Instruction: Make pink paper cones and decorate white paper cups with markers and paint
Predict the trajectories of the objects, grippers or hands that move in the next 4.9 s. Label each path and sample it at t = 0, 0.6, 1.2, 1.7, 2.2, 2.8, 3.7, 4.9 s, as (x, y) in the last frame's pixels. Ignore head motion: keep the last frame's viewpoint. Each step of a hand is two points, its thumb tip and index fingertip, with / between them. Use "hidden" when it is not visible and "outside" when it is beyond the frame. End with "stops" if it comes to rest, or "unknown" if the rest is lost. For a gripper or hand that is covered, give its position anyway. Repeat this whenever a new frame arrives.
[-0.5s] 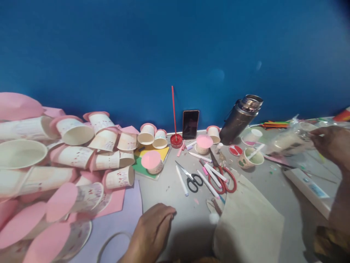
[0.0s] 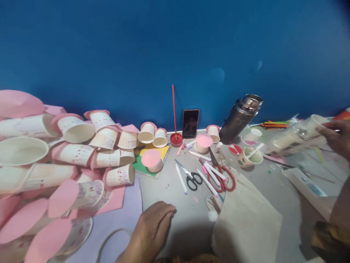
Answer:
white paper cup: hidden (190, 173) (158, 191) (167, 199) (159, 196) (162, 195) (173, 201) (165, 191)
left hand: (169, 213)/(177, 213) (173, 209)/(163, 180) (149, 182)/(156, 179) (166, 198)/(162, 184) (152, 187)/(160, 183) (167, 199)/(157, 184) (175, 205)/(164, 190) (161, 190)/(165, 181)

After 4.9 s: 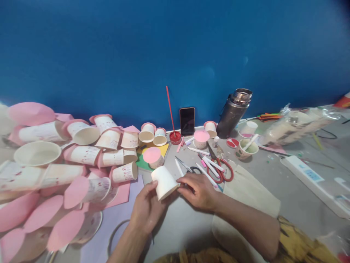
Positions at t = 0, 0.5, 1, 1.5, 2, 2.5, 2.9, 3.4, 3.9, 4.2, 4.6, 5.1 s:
white paper cup: (165, 183) (164, 187) (165, 183) (163, 184) (161, 184) (161, 186) (164, 187) (163, 188) (165, 189) stops
white marker with lavender end: (179, 168) (179, 168) (179, 168) (179, 168) (180, 173) (198, 164) (183, 186) (181, 193) (183, 194) (183, 191) (182, 194) (182, 198)
left hand: (161, 181)/(165, 174) (161, 180)/(165, 176) (159, 179)/(168, 176) (158, 179)/(165, 176) (152, 177)/(165, 174) (154, 177)/(165, 174) (158, 178)/(169, 177) (158, 178)/(166, 179) (160, 179)/(167, 177) stops
right hand: (179, 186)/(176, 184) (212, 165)/(214, 169) (203, 176)/(209, 174) (202, 166)/(204, 168) (186, 180)/(181, 179) (198, 160)/(198, 166) (179, 188)/(179, 188) (177, 195)/(176, 197) (179, 197)/(177, 198) (179, 192)/(178, 195) (179, 193)/(176, 197) (178, 198)/(175, 201)

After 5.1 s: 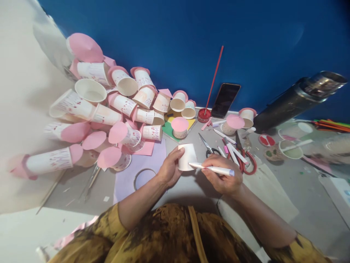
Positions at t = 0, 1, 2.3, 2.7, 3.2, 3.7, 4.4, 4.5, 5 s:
right hand: (204, 167)/(202, 169) (207, 163)/(204, 167) (209, 164)/(207, 169) (209, 161)/(207, 166) (210, 161)/(208, 166) (211, 162)/(208, 166) (206, 164)/(204, 169) (205, 165)/(203, 170) (204, 169)/(203, 175)

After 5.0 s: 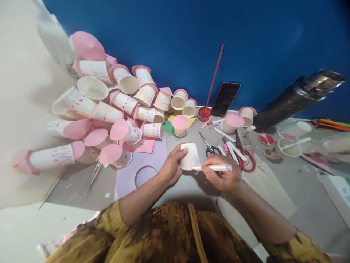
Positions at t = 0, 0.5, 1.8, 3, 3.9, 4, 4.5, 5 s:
white marker with lavender end: (212, 168) (213, 167) (217, 164) (218, 164) (214, 170) (214, 168) (216, 166) (218, 165)
right hand: (204, 165)/(203, 171) (205, 165)/(204, 171) (209, 159)/(207, 164) (210, 160)/(210, 166) (205, 167)/(204, 171) (205, 167)/(205, 171) (207, 165)/(205, 169) (210, 164)/(207, 169)

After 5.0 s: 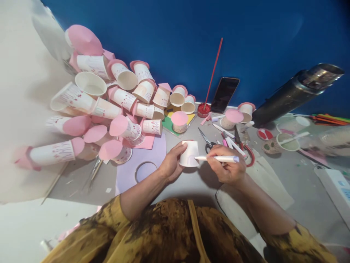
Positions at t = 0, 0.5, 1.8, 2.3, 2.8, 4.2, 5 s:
white marker with lavender end: (217, 159) (226, 152) (228, 144) (223, 143) (233, 148) (220, 156) (226, 154)
left hand: (189, 143)/(193, 143) (187, 142)/(193, 141) (185, 142)/(194, 144) (185, 143)/(191, 143) (187, 145)/(194, 144) (191, 147)/(195, 147) (190, 148)/(200, 150)
right hand: (209, 158)/(206, 162) (216, 151)/(215, 154) (223, 142)/(222, 141) (219, 144)/(217, 140) (225, 146)/(222, 146) (214, 154)/(210, 157) (219, 151)/(215, 153)

